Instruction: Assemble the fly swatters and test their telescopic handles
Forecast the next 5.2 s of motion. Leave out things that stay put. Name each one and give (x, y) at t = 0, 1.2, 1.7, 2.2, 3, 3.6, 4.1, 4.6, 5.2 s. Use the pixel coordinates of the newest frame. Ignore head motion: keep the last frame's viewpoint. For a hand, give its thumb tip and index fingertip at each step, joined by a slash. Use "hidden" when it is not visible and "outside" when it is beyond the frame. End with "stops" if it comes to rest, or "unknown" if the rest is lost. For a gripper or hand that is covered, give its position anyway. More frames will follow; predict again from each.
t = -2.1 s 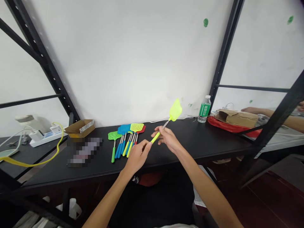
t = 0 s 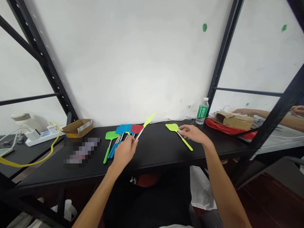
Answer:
yellow-green telescopic fly swatter: (141, 132) (164, 134) (170, 129) (172, 129) (164, 132) (163, 132) (162, 132) (153, 132) (152, 135)
left hand: (137, 140)/(135, 144) (155, 145)/(157, 154) (153, 148)/(149, 154) (150, 150)/(143, 159) (149, 146)/(142, 154) (143, 147)/(137, 154) (141, 142)/(142, 139) (139, 136)/(141, 146) (139, 136)/(132, 150)
right hand: (179, 132)/(178, 131) (165, 127)/(163, 131) (176, 120)/(173, 124) (183, 118)/(179, 121) (170, 122)/(166, 129) (175, 120)/(171, 127) (178, 118)/(174, 125) (172, 121)/(169, 126) (169, 121)/(164, 127)

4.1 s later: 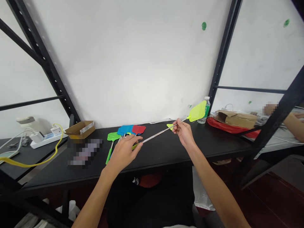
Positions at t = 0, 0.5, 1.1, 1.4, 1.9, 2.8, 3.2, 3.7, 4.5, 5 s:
yellow-green telescopic fly swatter: (163, 132) (154, 133) (153, 135) (147, 131) (137, 133) (138, 130) (133, 131) (125, 134) (113, 137) (113, 138)
left hand: (142, 143)/(143, 140) (140, 136)/(143, 146) (140, 137)/(134, 151) (120, 134)/(112, 148) (119, 130)/(115, 143) (108, 129)/(110, 143) (88, 132)/(90, 143) (102, 128)/(103, 142) (118, 131)/(112, 144) (120, 131)/(114, 144)
right hand: (179, 118)/(174, 124) (173, 121)/(169, 126) (170, 121)/(165, 127) (187, 115)/(185, 120) (179, 118)/(175, 122) (189, 116)/(183, 121) (192, 114)/(188, 121) (182, 117)/(178, 121) (186, 118)/(179, 122) (189, 119)/(183, 120)

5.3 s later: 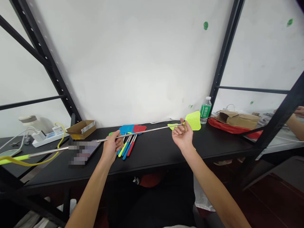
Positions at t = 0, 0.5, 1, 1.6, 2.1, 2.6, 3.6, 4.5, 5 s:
yellow-green telescopic fly swatter: (114, 137) (114, 139) (114, 141) (113, 141) (113, 141) (113, 141) (116, 137) (137, 132) (140, 132)
left hand: (122, 131)/(116, 143) (125, 131)/(119, 144) (130, 133)/(126, 144) (131, 134)/(128, 143) (130, 132)/(123, 144) (131, 132)/(125, 145) (125, 132)/(120, 144) (71, 130)/(85, 139) (71, 135)/(77, 142)
right hand: (186, 120)/(183, 120) (188, 127)/(187, 125) (186, 126)/(185, 125) (187, 126)/(186, 128) (186, 125)/(186, 128) (186, 125)/(186, 128) (191, 120)/(186, 122) (217, 119)/(209, 119) (218, 121)/(210, 120)

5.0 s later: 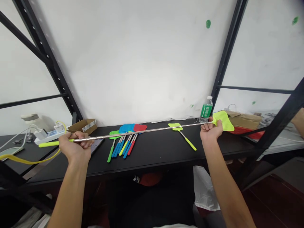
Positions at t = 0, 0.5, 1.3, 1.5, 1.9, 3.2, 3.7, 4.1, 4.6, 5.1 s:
yellow-green telescopic fly swatter: (142, 131) (139, 132) (145, 131) (148, 130) (138, 128) (131, 137) (136, 136) (138, 138) (141, 141) (133, 140)
left hand: (74, 133)/(80, 141) (72, 133)/(76, 143) (87, 131)/(87, 142) (100, 130)/(100, 142) (86, 130)/(86, 142) (76, 132)/(75, 143) (89, 130)/(88, 142) (103, 130)/(101, 143) (103, 131)/(100, 143) (93, 127)/(100, 137)
right hand: (220, 121)/(212, 120) (218, 121)/(210, 121) (211, 119)/(204, 121) (202, 119)/(193, 120) (204, 114)/(202, 116) (190, 127)/(186, 122) (182, 127)/(177, 122) (172, 131)/(167, 126) (173, 134)/(168, 128) (171, 144)/(162, 128)

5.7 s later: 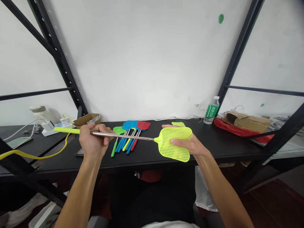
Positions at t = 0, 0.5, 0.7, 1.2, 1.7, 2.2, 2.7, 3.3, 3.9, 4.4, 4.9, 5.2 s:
yellow-green telescopic fly swatter: (179, 125) (179, 125) (179, 125) (179, 125) (179, 125) (179, 125) (179, 125) (179, 125) (194, 131) (195, 131) (202, 131) (194, 131)
yellow-green telescopic fly swatter: (133, 137) (138, 140) (143, 138) (168, 138) (161, 136) (162, 135) (176, 134) (174, 132) (180, 133) stops
left hand: (95, 122)/(104, 135) (119, 126)/(128, 140) (114, 123)/(124, 132) (145, 141)/(146, 140) (162, 148)/(164, 146) (167, 157)/(165, 142) (183, 154)/(178, 143) (199, 151)/(191, 140) (194, 151)/(192, 142) (192, 150)/(190, 141) (142, 144)/(139, 140) (138, 143)/(137, 139)
right hand: (172, 142)/(163, 125) (161, 144)/(152, 129) (167, 142)/(159, 129) (195, 118)/(192, 112) (218, 113)/(216, 110) (214, 114)/(211, 112) (220, 114)/(216, 112) (194, 132)/(194, 129) (192, 138)/(189, 132) (190, 134)/(190, 130) (189, 132)/(189, 128) (188, 131)/(188, 128)

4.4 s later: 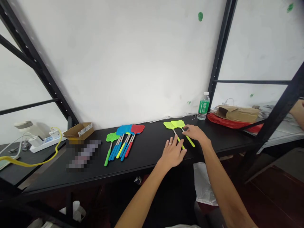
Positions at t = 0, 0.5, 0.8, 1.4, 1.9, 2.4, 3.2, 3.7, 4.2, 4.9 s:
red telescopic fly swatter: (133, 137) (135, 136) (135, 138) (135, 139) (142, 130) (151, 137) (150, 134) (146, 135) stops
left hand: (186, 149)/(183, 139) (136, 149)/(133, 144) (131, 149)/(130, 144) (129, 146)/(127, 149) (135, 141)/(133, 141) (140, 145)/(141, 143) (133, 140)/(136, 137) (131, 141)/(133, 139) stops
right hand: (184, 132)/(184, 129) (182, 131)/(182, 127) (181, 130)/(180, 127) (177, 132)/(177, 128) (169, 133)/(167, 129) (169, 130)/(167, 125) (166, 126)/(164, 117) (166, 130)/(164, 130) (168, 126)/(165, 118) (163, 128)/(161, 126)

